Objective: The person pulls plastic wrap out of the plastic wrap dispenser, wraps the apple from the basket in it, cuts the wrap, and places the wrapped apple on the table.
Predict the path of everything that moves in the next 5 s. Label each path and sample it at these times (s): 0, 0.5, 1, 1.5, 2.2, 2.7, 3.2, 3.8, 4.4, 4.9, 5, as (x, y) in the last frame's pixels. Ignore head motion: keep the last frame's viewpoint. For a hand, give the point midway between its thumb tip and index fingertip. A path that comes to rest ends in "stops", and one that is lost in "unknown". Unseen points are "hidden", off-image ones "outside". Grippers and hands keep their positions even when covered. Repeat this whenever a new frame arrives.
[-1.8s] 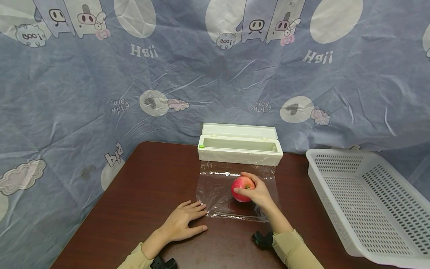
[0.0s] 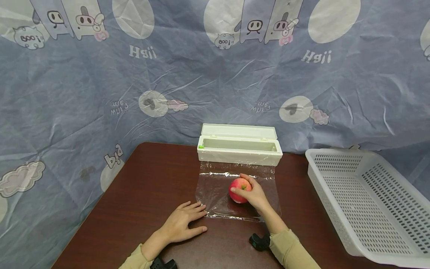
right hand: (241, 182) (241, 181) (241, 181) (241, 182) (242, 182) (244, 181) (250, 184) (254, 192) (253, 203) (253, 209) (253, 210)

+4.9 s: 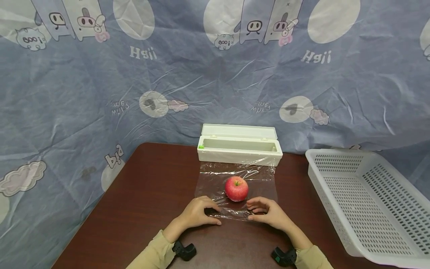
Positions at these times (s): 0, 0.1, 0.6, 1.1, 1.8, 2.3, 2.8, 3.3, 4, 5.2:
clear plastic wrap sheet: (236, 191) (236, 191) (237, 191) (237, 190) (237, 189) (237, 189) (237, 187) (237, 184) stops
left hand: (226, 218) (226, 218) (225, 218) (224, 216) (224, 215) (225, 212) (226, 207) (226, 201) (227, 191) (230, 186)
right hand: (253, 210) (253, 210) (254, 214) (254, 214) (255, 213) (255, 212) (256, 207) (257, 201) (255, 195) (253, 188)

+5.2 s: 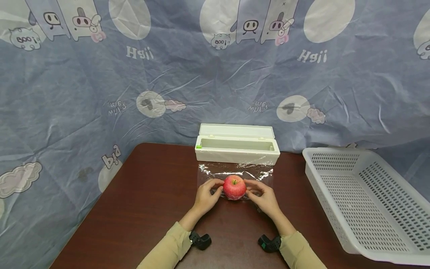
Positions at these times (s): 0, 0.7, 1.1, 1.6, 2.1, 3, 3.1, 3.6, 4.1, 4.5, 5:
red apple: (234, 188) (234, 187) (235, 186) (235, 184) (235, 181) (235, 176) (235, 176) (234, 174) stops
clear plastic wrap sheet: (235, 182) (235, 181) (235, 180) (236, 179) (236, 178) (236, 174) (236, 174) (236, 173) stops
left hand: (228, 185) (229, 184) (229, 181) (230, 178) (229, 175) (229, 172) (229, 172) (230, 171) (234, 174) stops
right hand: (251, 187) (250, 188) (250, 185) (250, 181) (250, 177) (250, 173) (251, 174) (249, 172) stops

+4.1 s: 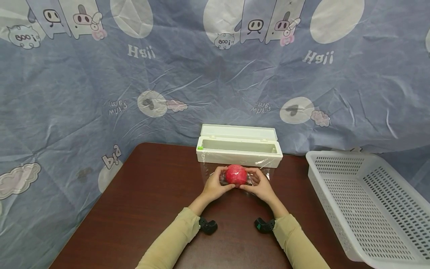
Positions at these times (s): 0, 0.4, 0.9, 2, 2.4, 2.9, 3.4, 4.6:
red apple: (236, 176) (236, 176) (236, 174) (237, 171) (238, 169) (238, 168) stops
left hand: (236, 177) (237, 176) (237, 174) (237, 170) (237, 169) (237, 168) (234, 165) (242, 167)
right hand: (248, 178) (248, 178) (248, 175) (247, 171) (246, 171) stops

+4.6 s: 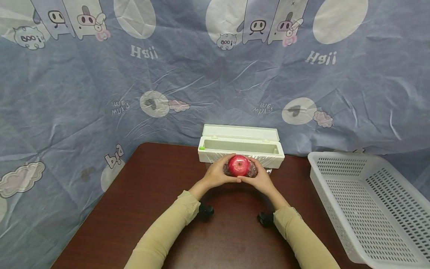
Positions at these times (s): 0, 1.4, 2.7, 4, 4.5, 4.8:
left hand: (243, 167) (240, 164) (241, 162) stops
right hand: (247, 168) (247, 166) (250, 164) (246, 160) stops

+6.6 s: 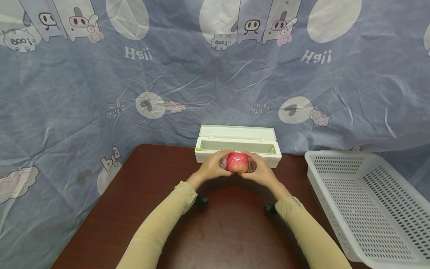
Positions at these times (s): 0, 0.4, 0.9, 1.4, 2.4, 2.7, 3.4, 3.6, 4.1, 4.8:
red apple: (237, 163) (237, 166) stops
clear plastic wrap sheet: (238, 163) (237, 166) stops
left hand: (238, 163) (238, 167) (239, 168) (240, 169) (242, 173) (242, 173) (242, 175) (242, 174) (242, 173) (241, 170)
right hand: (246, 164) (244, 168) stops

